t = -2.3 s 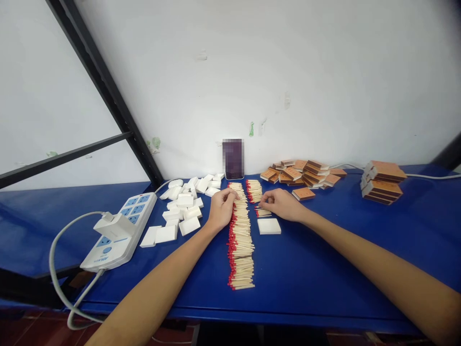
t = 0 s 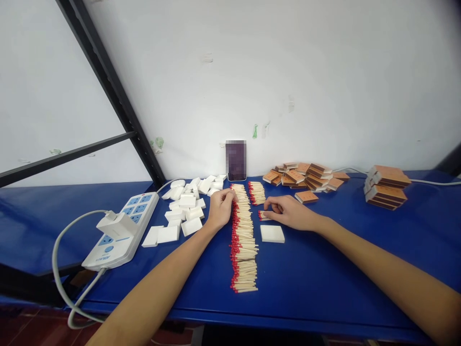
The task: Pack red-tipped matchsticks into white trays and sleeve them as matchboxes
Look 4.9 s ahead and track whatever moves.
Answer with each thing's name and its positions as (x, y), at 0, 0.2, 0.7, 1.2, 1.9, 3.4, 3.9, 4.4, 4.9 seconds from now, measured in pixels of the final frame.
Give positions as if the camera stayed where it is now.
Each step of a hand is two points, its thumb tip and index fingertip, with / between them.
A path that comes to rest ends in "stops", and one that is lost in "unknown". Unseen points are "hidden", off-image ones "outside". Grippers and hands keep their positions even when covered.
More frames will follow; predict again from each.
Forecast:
right hand: (264, 214)/(268, 214) (264, 214)/(268, 214) (264, 213)/(268, 213) (265, 211)/(269, 214) (269, 218)/(266, 222) (269, 210)/(270, 213) (272, 209)/(273, 212) stops

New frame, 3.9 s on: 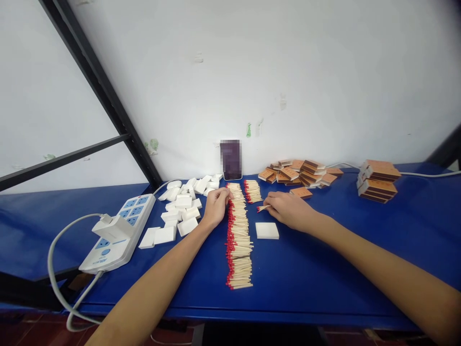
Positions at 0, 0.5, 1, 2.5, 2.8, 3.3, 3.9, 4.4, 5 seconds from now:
right hand: (267, 207)/(268, 209) (270, 206)/(271, 209) (269, 210)/(270, 213) (267, 217)/(271, 220) (263, 216)/(267, 219) (260, 218)/(261, 219) (262, 211)/(263, 206) (262, 212)/(264, 214) (268, 215)/(276, 219)

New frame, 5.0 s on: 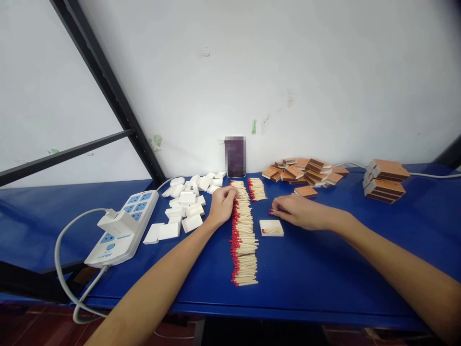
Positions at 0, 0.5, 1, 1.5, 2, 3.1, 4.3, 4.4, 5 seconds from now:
small bunch of red-tipped matchsticks: (274, 212) (271, 228) (270, 228) (272, 228) (274, 227) (274, 231) stops
small bunch of red-tipped matchsticks: hidden hidden hidden hidden hidden (259, 199) (264, 207) stops
right hand: (273, 213)/(281, 218) (268, 220)/(275, 227) (274, 213)/(282, 219) (272, 237)/(270, 225) (273, 239)/(270, 227) (265, 203)/(265, 204) (268, 212)/(272, 215) stops

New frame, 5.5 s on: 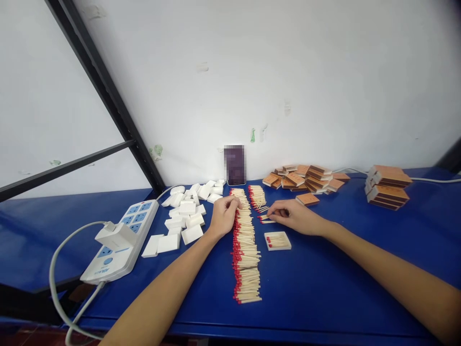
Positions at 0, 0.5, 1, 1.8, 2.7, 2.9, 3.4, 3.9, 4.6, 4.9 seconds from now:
right hand: (268, 216)/(267, 219) (273, 217)/(266, 220) (274, 219)/(263, 221) (275, 218)/(263, 220) (274, 216)/(264, 218) (274, 217)/(265, 221) (273, 215)/(261, 213) (271, 214)/(259, 215) (271, 212)/(262, 209) (271, 212)/(261, 209)

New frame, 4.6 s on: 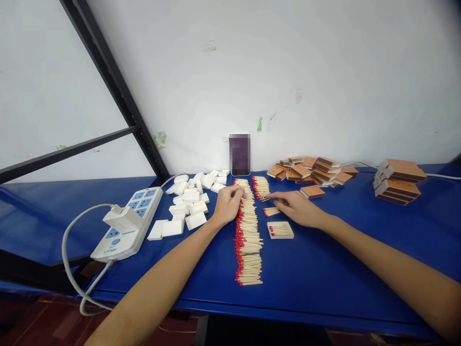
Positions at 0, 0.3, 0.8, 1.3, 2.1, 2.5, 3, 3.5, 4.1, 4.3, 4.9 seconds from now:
right hand: (275, 202)/(265, 199) (275, 202)/(265, 199) (272, 201)/(268, 202) (272, 203)/(270, 206) (272, 212)/(265, 209) (271, 212)/(270, 215) (272, 211)/(268, 212) (272, 211)/(273, 217) (275, 209)/(278, 214) stops

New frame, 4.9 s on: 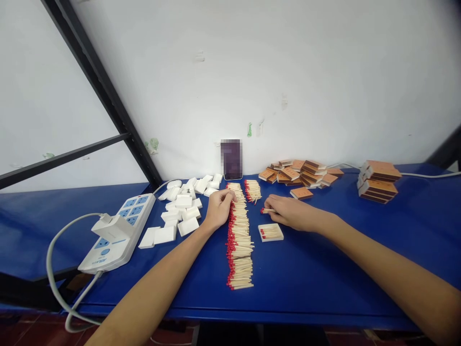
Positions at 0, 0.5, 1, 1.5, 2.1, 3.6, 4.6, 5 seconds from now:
small bunch of red-tipped matchsticks: (268, 210) (267, 213) (270, 232) (268, 234) (269, 234) (272, 234) stops
right hand: (269, 213)/(271, 215) (269, 217)/(272, 219) (272, 238)/(272, 236) (270, 230)/(269, 228) (274, 238)/(268, 228) (272, 240)/(275, 230) (274, 230)/(270, 227) (265, 205)/(259, 202)

